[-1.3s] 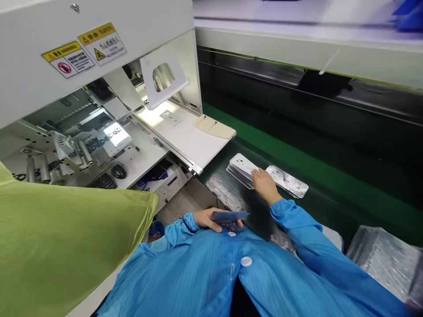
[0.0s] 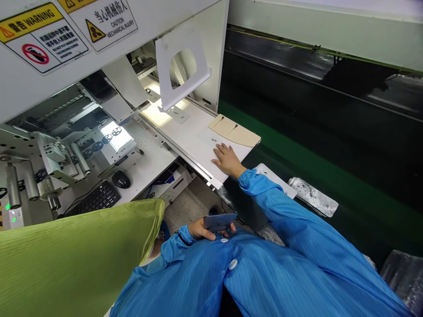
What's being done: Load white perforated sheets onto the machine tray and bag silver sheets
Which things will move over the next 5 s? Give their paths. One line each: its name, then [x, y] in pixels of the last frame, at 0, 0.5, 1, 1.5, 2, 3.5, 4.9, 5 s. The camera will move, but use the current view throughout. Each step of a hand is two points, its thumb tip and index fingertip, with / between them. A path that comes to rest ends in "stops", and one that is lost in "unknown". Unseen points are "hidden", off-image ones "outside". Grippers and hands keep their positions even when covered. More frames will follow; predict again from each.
silver sheets, first bunch: [220, 221] [220, 213] [248, 210] [315, 193] [308, 194] [314, 197] stops
silver sheets, second bunch: [319, 244] [319, 244] [319, 244] [319, 244] [319, 244] [325, 248] [315, 255] [307, 247]
clear plastic bags, first bunch: [319, 244] [319, 244] [319, 244] [319, 244] [319, 244] [327, 249] [325, 253] [316, 245]
left hand: [215, 239]/[232, 234] [215, 233]/[232, 222] [249, 232]/[255, 226] [258, 229]/[263, 216] [271, 248]/[273, 231] [307, 284]/[308, 265] [317, 275]/[312, 258] [305, 265]/[300, 253]
right hand: [212, 160]/[213, 150] [220, 162]/[215, 156] [252, 217]/[246, 216] [317, 199]/[322, 194] [310, 202]/[316, 195] [327, 256]/[334, 243] [321, 270]/[304, 246] [311, 271]/[299, 246]

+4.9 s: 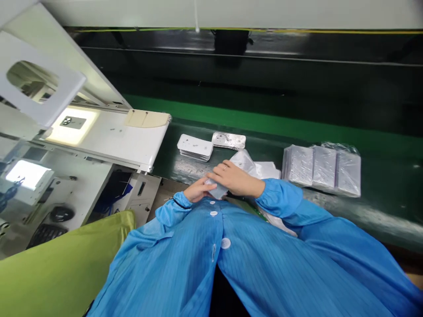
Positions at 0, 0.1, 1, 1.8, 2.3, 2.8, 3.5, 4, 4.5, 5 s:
silver sheets, second bunch: [228, 176] [217, 174] [167, 184] [152, 184] [149, 183] [150, 183] [124, 174] [147, 186] [173, 207] [180, 208]
clear plastic bags, first bunch: [232, 172] [221, 170] [169, 181] [154, 182] [151, 180] [152, 180] [124, 170] [122, 186] [146, 222] [144, 242]
white perforated sheet: [195, 145] [195, 145] [189, 145] [136, 137] [136, 135] [130, 133] [98, 140] stops
left hand: [214, 186]/[219, 179] [208, 185]/[213, 180] [166, 200]/[176, 196] [152, 201]/[161, 199] [149, 199]/[161, 196] [150, 200]/[162, 196] [144, 191]/[156, 180] [137, 203]/[186, 181] [167, 221]/[208, 193] [171, 235]/[213, 199]
right hand: [223, 182]/[208, 173] [212, 186]/[196, 174] [198, 143]/[196, 142] [142, 153]/[142, 144] [137, 153]/[140, 141] [136, 152]/[140, 141] [141, 152]/[151, 155] [156, 162]/[168, 165] [189, 172]/[184, 180] [187, 180]/[188, 189]

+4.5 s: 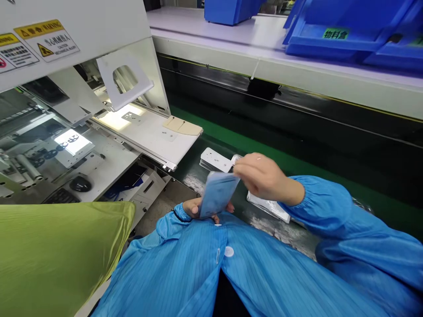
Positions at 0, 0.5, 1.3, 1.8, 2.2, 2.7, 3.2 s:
clear plastic bags, first bunch: [219, 192] [227, 192] [229, 184] [225, 189] [226, 178] [228, 184] [232, 164]
left hand: [196, 212]/[230, 202] [197, 226]/[233, 209] [202, 217]/[234, 203] [203, 210]/[235, 208] [211, 203]/[232, 208] [209, 209]/[233, 210] [205, 205]/[233, 208]
right hand: [241, 171]/[234, 177] [256, 171]/[249, 179] [251, 164]/[245, 168] [234, 175]/[228, 179] [233, 169]/[225, 162] [236, 178]/[235, 178] [242, 148]/[246, 149]

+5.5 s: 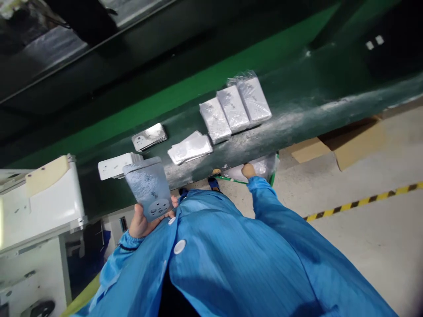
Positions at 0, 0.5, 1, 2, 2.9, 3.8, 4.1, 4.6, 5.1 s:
silver sheets, second bunch: [149, 189] [90, 230] [77, 244] [60, 255] [58, 255] [56, 230] [97, 208] [144, 137] [149, 139]
white perforated sheet: [116, 165] [116, 165] [119, 162] [61, 194] [48, 195] [34, 203] stops
left hand: [136, 205]/[169, 196] [72, 256]/[118, 219] [56, 274]/[101, 237] [44, 281]/[76, 245] [42, 280]/[73, 246] [61, 240]/[86, 227] [89, 219]/[110, 209] [94, 227]/[112, 208] [106, 225]/[122, 207]

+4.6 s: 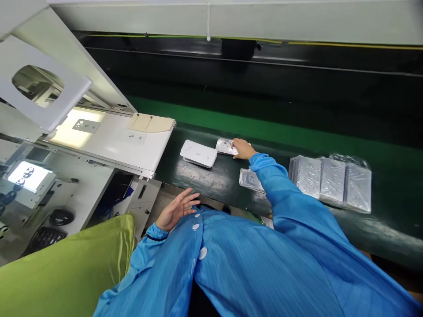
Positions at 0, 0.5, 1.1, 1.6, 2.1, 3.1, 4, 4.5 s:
silver sheets, third bunch: [251, 180] [251, 180] [257, 181] [250, 189] [242, 199] [194, 215] [199, 193] [201, 188]
clear plastic bags, second bunch: [251, 180] [251, 180] [258, 182] [253, 188] [244, 196] [194, 210] [196, 196] [197, 189]
left hand: [180, 197]/[191, 189] [189, 202]/[200, 194] [212, 201]/[221, 196] [237, 190]/[247, 194] [239, 211]/[243, 205] [197, 231]/[208, 210] [195, 240]/[209, 210] [189, 238]/[210, 203]
right hand: [230, 151]/[231, 145] [246, 167]/[248, 161] [254, 187]/[255, 178] [269, 203]/[263, 199] [290, 203]/[291, 195] [195, 233]/[187, 249] [184, 226]/[180, 244] [186, 210]/[179, 229]

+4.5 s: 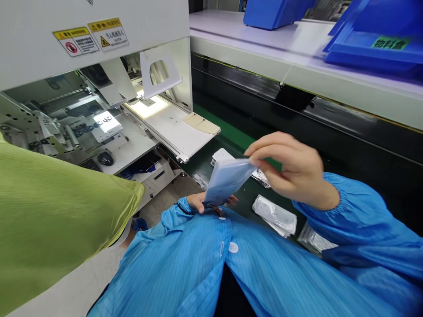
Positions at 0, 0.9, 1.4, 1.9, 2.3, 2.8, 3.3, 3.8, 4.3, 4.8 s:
silver sheets, third bunch: [225, 185] [207, 181] [181, 173] [170, 166] [164, 162] [164, 163] [176, 162] [192, 161] [216, 175] [232, 185]
clear plastic bags, second bunch: [229, 179] [209, 167] [179, 161] [169, 157] [163, 155] [163, 156] [169, 145] [194, 150] [221, 160] [242, 172]
white perforated sheet: [223, 156] [223, 156] [226, 160] [195, 132] [190, 136] [191, 133] [184, 124] stops
left hand: [210, 210]/[233, 196] [196, 185]/[220, 193] [173, 177]/[194, 181] [163, 169]/[184, 174] [157, 166]/[178, 169] [156, 165]/[176, 170] unknown
right hand: [255, 160]/[247, 168] [232, 149]/[230, 148] [227, 169]/[227, 163] [197, 140]/[192, 135] [180, 144]/[184, 137] [181, 140]/[184, 134] [177, 127]/[176, 130] [196, 134]/[200, 140] [233, 144]/[231, 146] [264, 154]/[258, 159]

